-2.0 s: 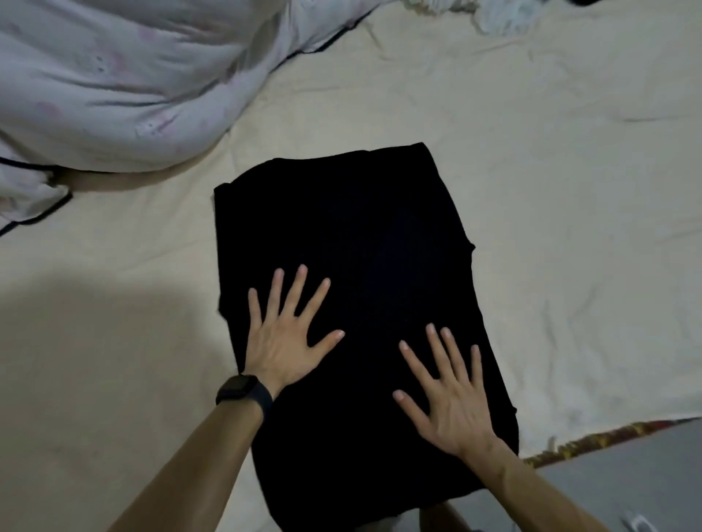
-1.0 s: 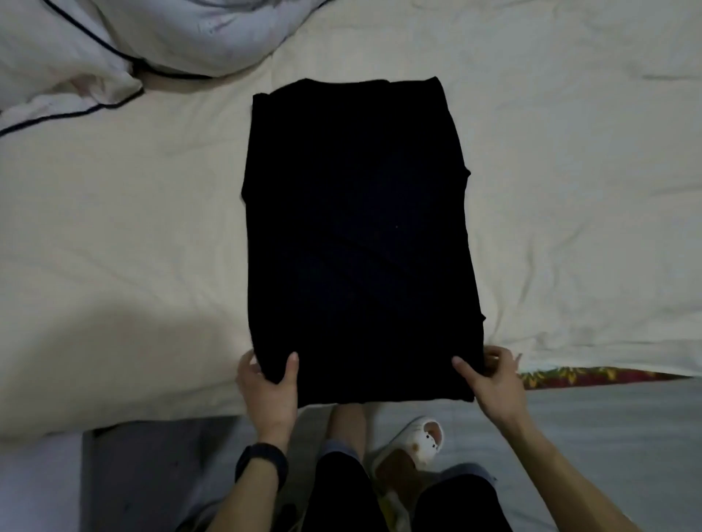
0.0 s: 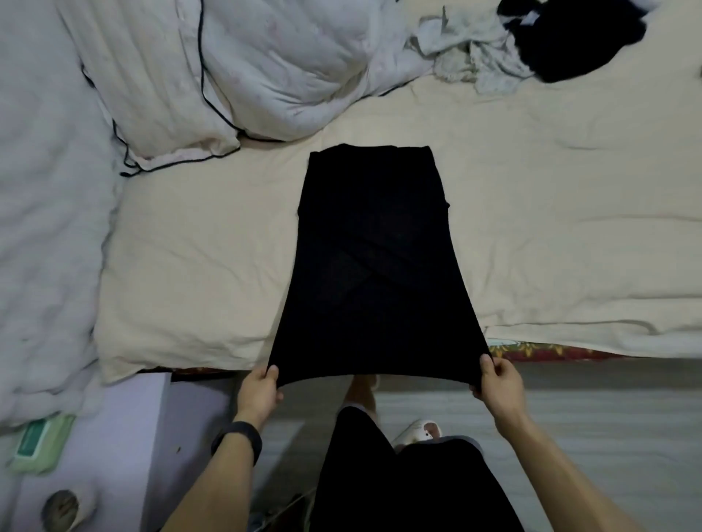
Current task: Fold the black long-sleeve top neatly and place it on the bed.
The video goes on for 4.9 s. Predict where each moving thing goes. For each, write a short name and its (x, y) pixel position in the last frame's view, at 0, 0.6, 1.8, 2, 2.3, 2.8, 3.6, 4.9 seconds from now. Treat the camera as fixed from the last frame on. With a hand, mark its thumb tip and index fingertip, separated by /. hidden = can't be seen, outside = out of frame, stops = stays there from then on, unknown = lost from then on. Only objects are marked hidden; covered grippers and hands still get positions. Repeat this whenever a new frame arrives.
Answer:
black long-sleeve top: (375, 263) (375, 272) (375, 236) (374, 235) (375, 229) (374, 222) (368, 237) (368, 237)
left hand: (273, 368)/(281, 373) (263, 339)/(266, 333) (322, 176)/(316, 177) (311, 169)/(309, 174) (305, 178)/(296, 184) (295, 235)/(298, 250) (342, 231)/(339, 214) (334, 219)/(333, 200)
right hand: (485, 356)/(479, 370) (494, 343)/(482, 351) (436, 169)/(438, 171) (435, 170)/(440, 175) (433, 172)/(440, 181) (449, 243)/(449, 256) (367, 230)/(369, 213) (369, 216)/(374, 198)

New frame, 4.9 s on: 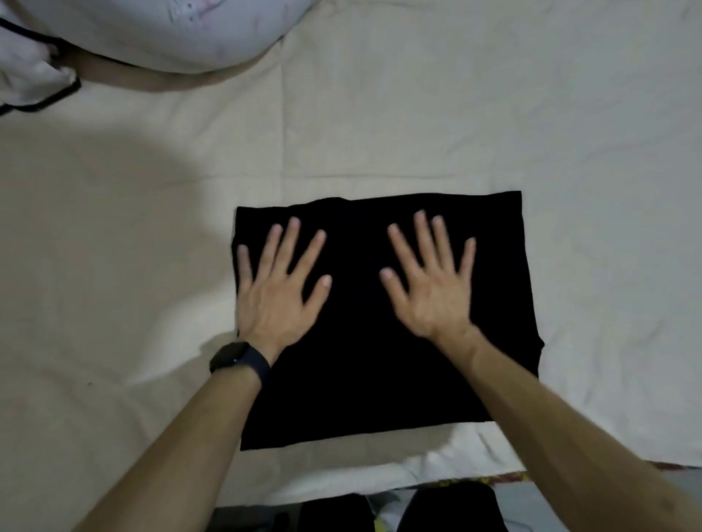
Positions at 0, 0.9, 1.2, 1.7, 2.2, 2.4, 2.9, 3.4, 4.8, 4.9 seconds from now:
black long-sleeve top: (384, 316) (384, 316) (384, 316) (389, 313) (394, 308) (383, 300) (335, 315) (319, 320) (321, 328) (321, 342)
left hand: (323, 279)/(317, 234) (534, 415)/(523, 358) (540, 407)/(538, 359) (529, 406)/(520, 377) (551, 431)/(539, 391) (524, 426)/(504, 389) (294, 442)/(289, 415) (244, 441)/(246, 439) (243, 427)/(250, 424) (244, 443)/(249, 445)
right hand: (389, 270)/(400, 228) (591, 349)/(607, 312) (593, 359)/(603, 319) (601, 364)/(604, 321) (524, 268)/(521, 283) (501, 249)/(501, 242) (381, 230)/(395, 212) (248, 251)/(267, 230) (365, 441)/(375, 447) (365, 454)/(376, 454)

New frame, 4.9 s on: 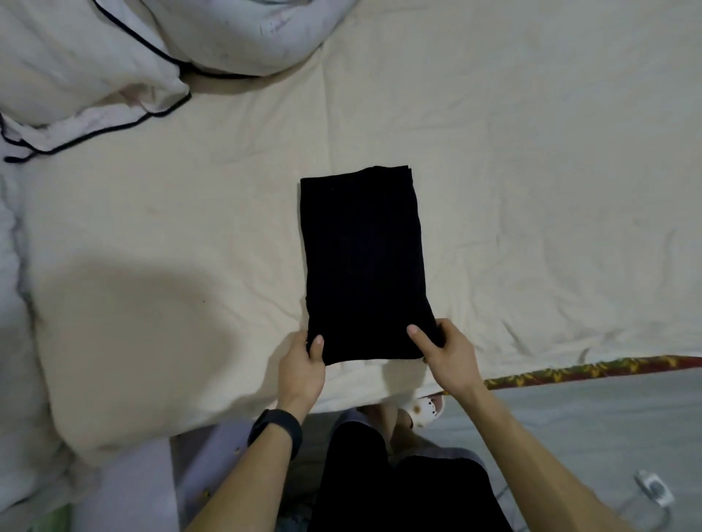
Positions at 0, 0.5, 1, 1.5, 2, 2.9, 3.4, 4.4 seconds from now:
black long-sleeve top: (366, 267) (366, 273) (367, 266) (372, 291) (378, 349) (377, 302) (376, 304) outside
left hand: (317, 333)/(320, 338) (318, 336)/(318, 347) (325, 339)/(330, 353) (313, 375)/(323, 380) (322, 434)/(318, 409) (318, 257)/(310, 271) (318, 268)/(323, 281) unknown
right hand: (411, 325)/(419, 333) (361, 234)/(365, 201) (413, 322)/(422, 331) (430, 370)/(427, 375) (438, 429)/(441, 411) (418, 255)/(426, 270) (416, 263)/(415, 278) unknown

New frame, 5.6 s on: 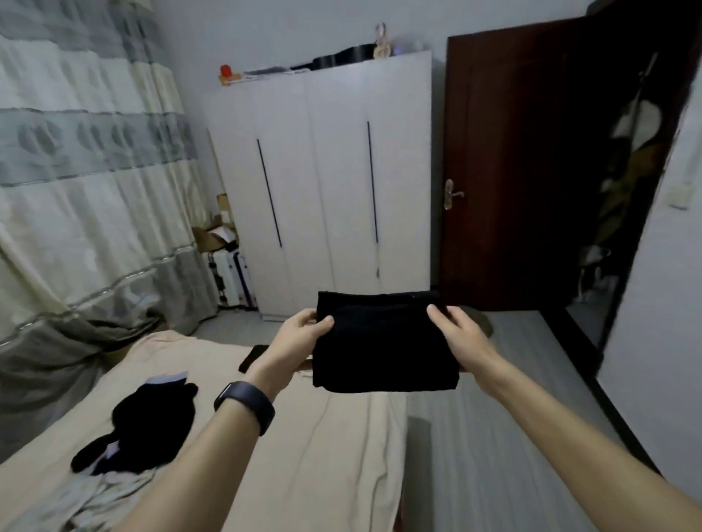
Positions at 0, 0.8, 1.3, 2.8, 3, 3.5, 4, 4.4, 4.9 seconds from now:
black long-sleeve top: (385, 342) (447, 222) (437, 189) (339, 241) (326, 247) (291, 272) (269, 307) (270, 343) (274, 352)
left hand: (332, 316)/(335, 317) (412, 207)/(414, 208) (410, 176)/(412, 176) (326, 233)/(327, 238) (314, 243)/(317, 246) (285, 275)/(292, 276) (273, 315)/(278, 313) (282, 346)/(287, 353) (285, 357)/(289, 363)
right hand: (431, 304)/(426, 310) (481, 199)/(479, 194) (462, 169)/(461, 167) (343, 228)/(341, 233) (325, 236)/(323, 241) (279, 262)/(277, 268) (249, 301)/(251, 306) (246, 343)/(248, 349) (253, 353)/(250, 362)

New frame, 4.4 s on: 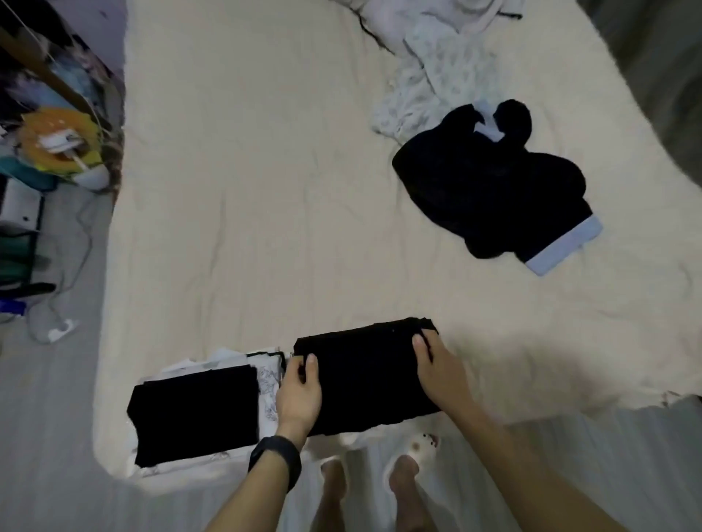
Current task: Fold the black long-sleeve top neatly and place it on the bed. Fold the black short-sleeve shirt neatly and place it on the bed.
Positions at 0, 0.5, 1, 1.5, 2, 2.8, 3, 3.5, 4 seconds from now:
left hand: (310, 356)/(308, 362) (314, 356)/(308, 355) (356, 369)/(341, 335) (361, 377)/(341, 338) (328, 375)/(333, 331) unknown
right hand: (417, 336)/(412, 334) (400, 340)/(410, 335) (379, 362)/(381, 330) (378, 364)/(387, 330) (398, 373)/(397, 344) unknown

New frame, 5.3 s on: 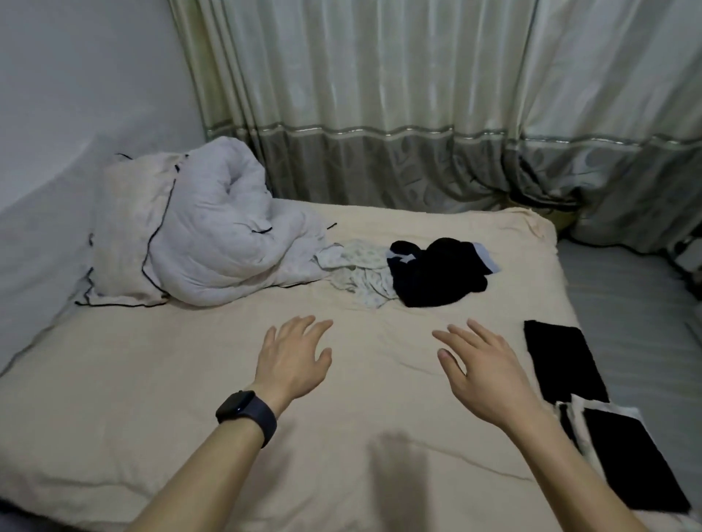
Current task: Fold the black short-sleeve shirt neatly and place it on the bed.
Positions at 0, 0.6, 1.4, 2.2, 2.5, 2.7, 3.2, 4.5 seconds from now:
black short-sleeve shirt with gray trim: (439, 272) (439, 272) (439, 272) (441, 276) (415, 291) (370, 313) (266, 322) (283, 248)
left hand: (328, 345)/(329, 315) (339, 368)/(344, 354) (373, 357)/(377, 347) (422, 292)/(418, 294) (382, 274)/(392, 274) (332, 256)/(345, 256) (179, 239)/(187, 243) (233, 129)/(228, 149)
right hand: (443, 349)/(434, 330) (392, 384)/(391, 377) (403, 364)/(414, 355) (405, 359)/(415, 351) (417, 321)/(410, 335) (382, 310)/(388, 320) (282, 289)/(291, 266) (239, 189)/(244, 191)

